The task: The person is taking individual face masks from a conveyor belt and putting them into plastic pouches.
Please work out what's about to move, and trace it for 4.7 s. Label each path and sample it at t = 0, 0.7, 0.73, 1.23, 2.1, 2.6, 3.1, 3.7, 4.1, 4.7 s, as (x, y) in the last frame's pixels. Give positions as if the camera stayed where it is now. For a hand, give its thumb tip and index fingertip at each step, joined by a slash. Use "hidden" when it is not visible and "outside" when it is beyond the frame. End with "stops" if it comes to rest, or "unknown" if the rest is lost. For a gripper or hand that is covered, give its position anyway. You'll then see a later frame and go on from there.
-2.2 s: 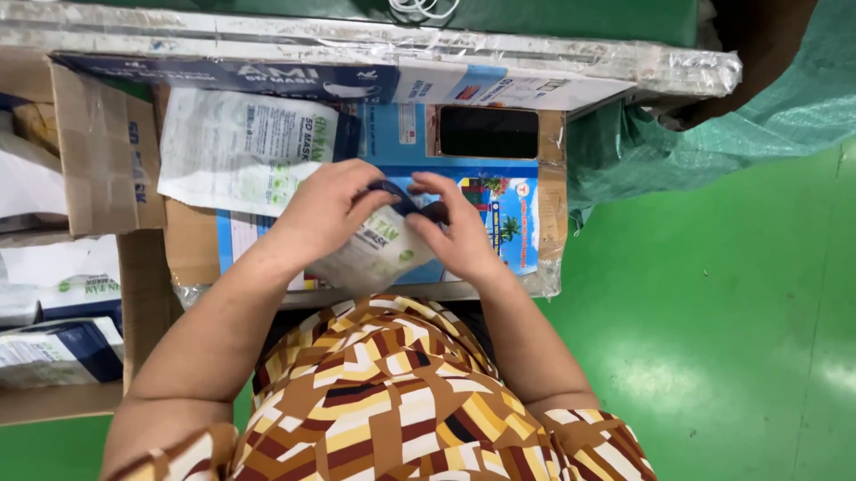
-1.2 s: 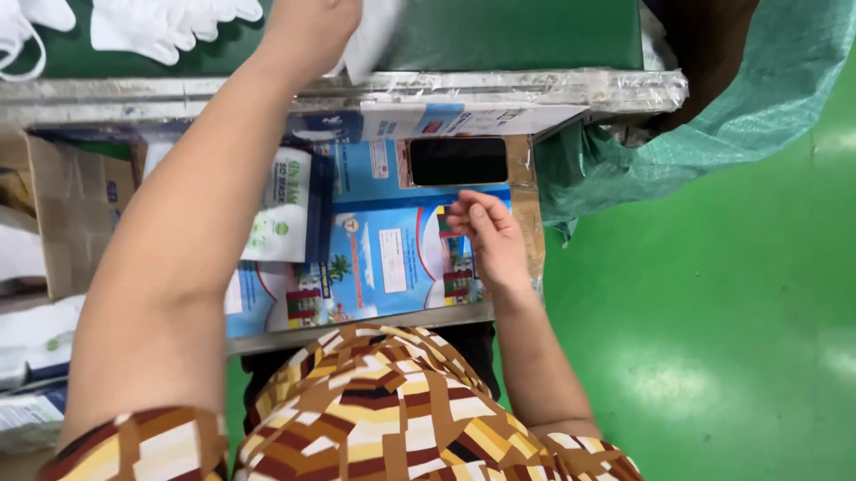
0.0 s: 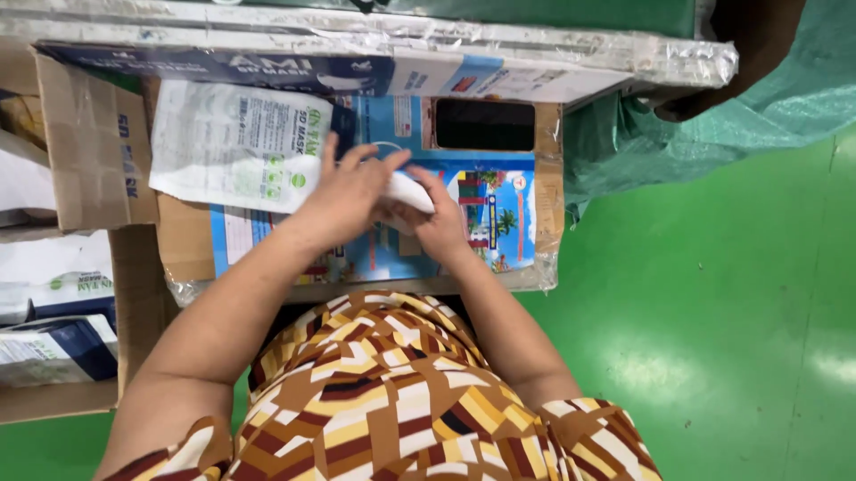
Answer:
white and navy plastic pouch: (247, 147) (251, 152) (253, 153) (320, 153) (357, 222) (366, 244) outside (676, 2) stops
bunch of white face masks: (404, 194) (445, 188) (464, 169) (376, 212) hidden hidden hidden hidden hidden hidden
bunch of white face masks: hidden hidden hidden hidden hidden outside (390, 67) (428, 140) (399, 199) (396, 220)
left hand: (387, 224)/(407, 162) (348, 196)/(347, 171) (348, 196)/(347, 168) (369, 205)/(355, 193) (359, 165)/(355, 164) (381, 211)/(377, 203) unknown
right hand: (391, 226)/(414, 175) (471, 195)/(464, 197) (461, 196)/(457, 189) (393, 222)/(396, 195) (396, 234)/(396, 210) (401, 220)/(397, 211) (478, 177)/(469, 161) (468, 156)/(459, 129) (395, 234)/(446, 158) (390, 224)/(399, 179)

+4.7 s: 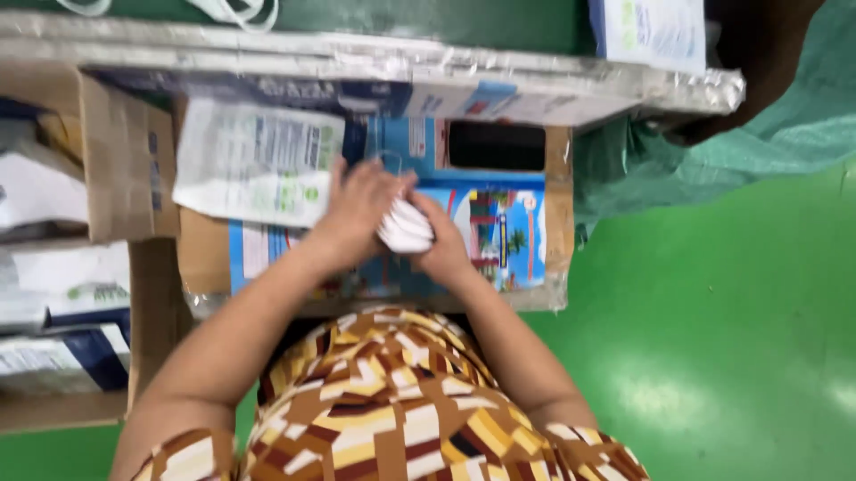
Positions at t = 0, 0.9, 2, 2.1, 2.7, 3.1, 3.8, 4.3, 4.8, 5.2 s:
white and navy plastic pouch: (267, 160) (262, 152) (367, 242) (376, 259) (384, 255) (590, 27) (615, 17) stops
bunch of white face masks: hidden hidden hidden hidden (396, 12) outside (430, 153) (407, 205) (411, 204) (450, 221)
left hand: (395, 226)/(408, 166) (346, 170)/(342, 159) (383, 195)/(378, 192) (395, 199)/(389, 201) (398, 221)/(388, 215) outside (398, 171)/(393, 125) (384, 219)/(411, 175) (390, 227)/(412, 182) (355, 201)/(353, 171)
right hand: (398, 228)/(408, 184) (438, 219)/(426, 193) (410, 237)/(402, 218) (402, 245)/(395, 234) (410, 220)/(409, 214) (511, 167)/(510, 140) (460, 172)/(468, 135) (399, 231)/(428, 170) (402, 226)/(403, 203) (461, 209)/(460, 198)

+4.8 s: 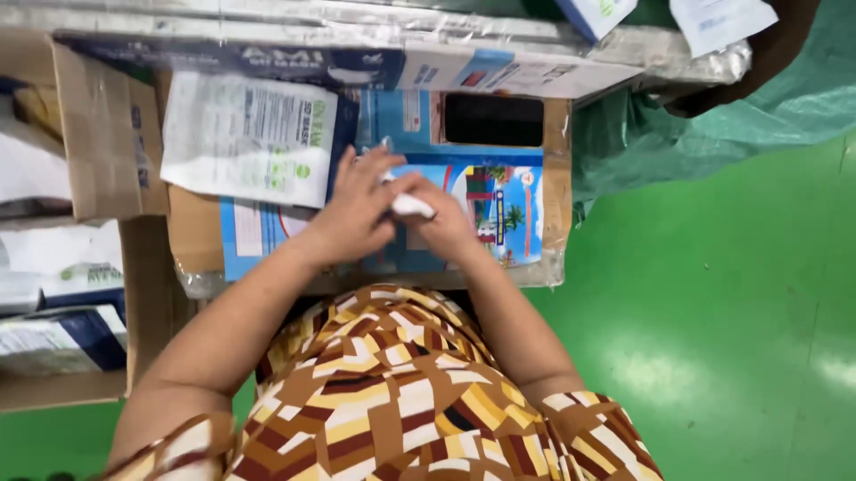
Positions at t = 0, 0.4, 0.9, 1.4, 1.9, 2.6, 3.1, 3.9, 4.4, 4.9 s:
white and navy plastic pouch: (257, 140) (259, 154) (276, 159) (337, 190) (370, 232) (374, 251) outside (612, 1) stops
bunch of white face masks: (409, 203) (448, 219) (398, 231) (419, 197) hidden hidden hidden hidden hidden hidden
bunch of white face masks: hidden hidden hidden outside outside outside (325, 87) (406, 188) (413, 212) (437, 248)
left hand: (389, 226)/(409, 181) (354, 201)/(351, 171) (371, 193)/(358, 186) (390, 209)/(386, 204) (378, 195)/(373, 189) (384, 228)/(384, 216) unknown
right hand: (401, 225)/(401, 202) (459, 207)/(459, 196) (407, 234)/(411, 202) (403, 225)/(398, 211) (402, 246)/(394, 218) (417, 233)/(416, 229) (481, 182)/(466, 169) (429, 207)/(452, 167) (406, 225)/(422, 180) (461, 249)/(449, 231)

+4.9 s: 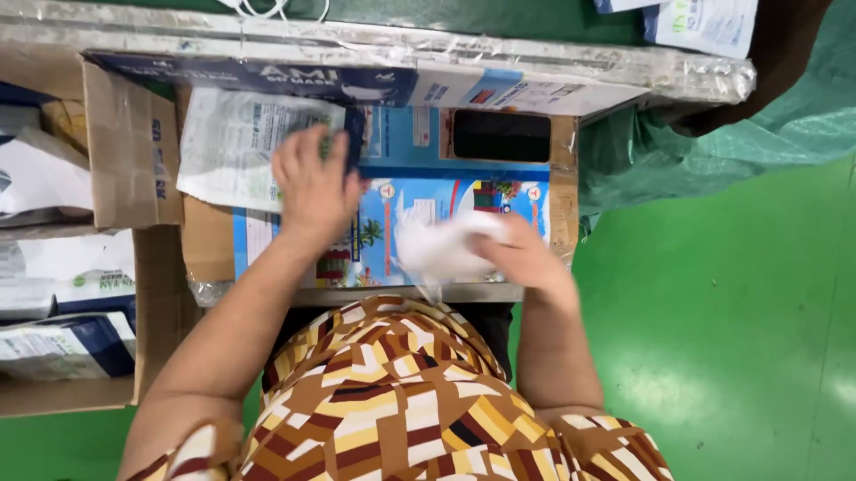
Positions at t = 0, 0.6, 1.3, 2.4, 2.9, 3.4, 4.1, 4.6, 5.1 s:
white and navy plastic pouch: (261, 150) (283, 153) (338, 174) (379, 254) (389, 235) outside hidden hidden hidden
bunch of white face masks: (444, 247) (430, 196) (417, 195) hidden hidden hidden hidden hidden hidden
bunch of white face masks: (261, 7) (261, 7) (261, 7) (261, 7) (261, 7) (346, 84) (431, 162) (423, 205) (415, 208)
left hand: (370, 197)/(368, 156) (368, 179)/(361, 171) (391, 198)/(380, 197) (397, 209)/(392, 203) (389, 194)/(381, 188) unknown
right hand: (467, 248)/(456, 230) (440, 222)/(438, 193) (401, 218)/(396, 206) (413, 222)/(414, 199) (426, 218)/(430, 217) (482, 190)/(469, 178) (453, 188)/(465, 155) (425, 218)/(440, 176) (447, 215)/(465, 200)

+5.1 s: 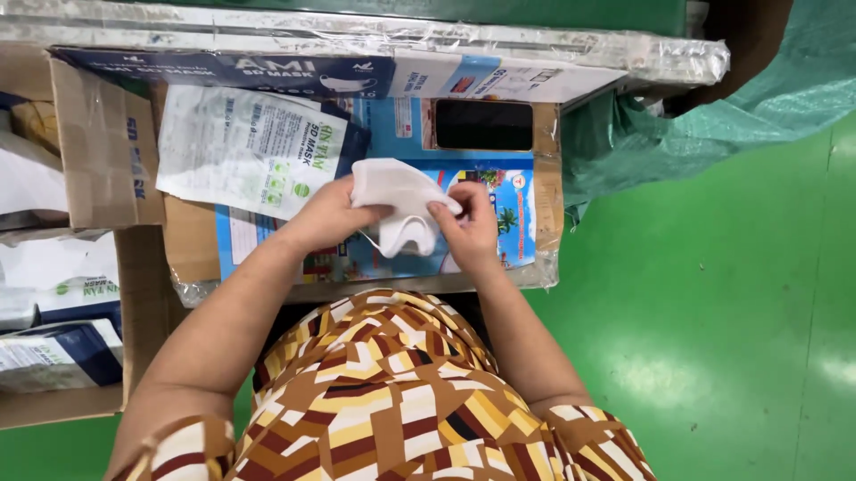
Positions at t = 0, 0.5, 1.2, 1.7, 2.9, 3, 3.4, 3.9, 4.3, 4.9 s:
white and navy plastic pouch: (259, 152) (259, 152) (259, 152) (258, 155) (347, 223) (352, 241) (359, 234) (367, 244) (584, 6) outside
bunch of white face masks: (401, 203) (397, 193) (407, 217) (598, 265) (408, 200) (402, 215) hidden hidden hidden hidden
bunch of white face masks: hidden hidden hidden hidden hidden hidden hidden hidden outside (433, 63)
left hand: (386, 212)/(391, 191) (381, 198)/(397, 192) (386, 214)/(408, 166) (344, 200)/(335, 173) (372, 182)/(360, 153) (373, 186)/(372, 179) (370, 177)/(368, 177) (383, 207)/(378, 200) (380, 7)/outside (406, 93)/(415, 56)
right hand: (434, 209)/(452, 194) (435, 200)/(446, 198) (398, 234)/(403, 199) (481, 221)/(473, 207) (390, 230)/(383, 221) (387, 241)/(381, 231) (392, 227)/(393, 222) (400, 219)/(400, 214) (528, 148)/(511, 136) (507, 159)/(506, 126)

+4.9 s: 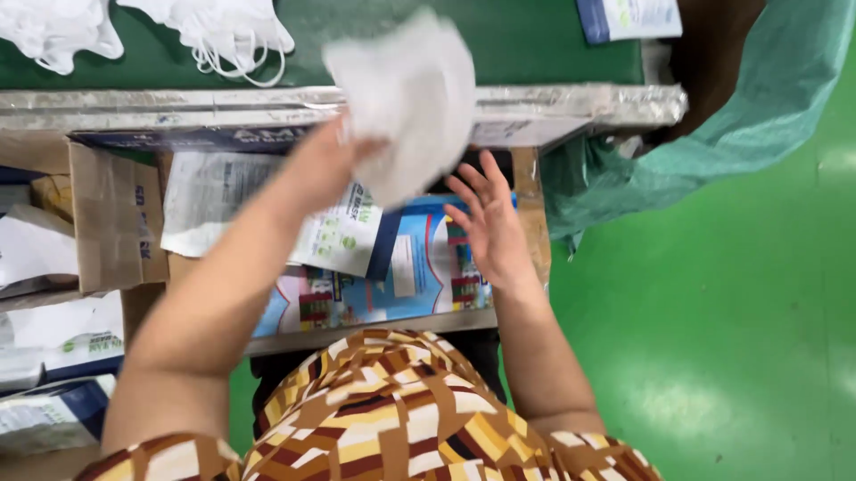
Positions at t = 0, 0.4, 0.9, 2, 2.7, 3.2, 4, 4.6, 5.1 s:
white and navy plastic pouch: (328, 224) (328, 224) (328, 224) (328, 224) (328, 224) (328, 224) (328, 224) (311, 204) (290, 211)
bunch of white face masks: (405, 110) (396, 212) (414, 213) (384, 255) (414, 243) (410, 224) (412, 238) (470, 204) (364, 247)
left hand: (382, 139)/(389, 104) (368, 234)/(382, 200) (379, 248)/(344, 174) (345, 184)/(347, 178) (397, 262)/(419, 231) (384, 252)/(400, 208) (384, 242)/(407, 193) (370, 227)/(366, 206) (358, 233)/(347, 223)
right hand: (481, 192)/(480, 160) (432, 227)/(452, 176) (427, 236)/(443, 202) (419, 274)/(411, 257) (402, 271)/(444, 205) (396, 262)/(448, 194) (401, 247)/(419, 193) (476, 214)/(475, 208) (380, 248)/(380, 216)

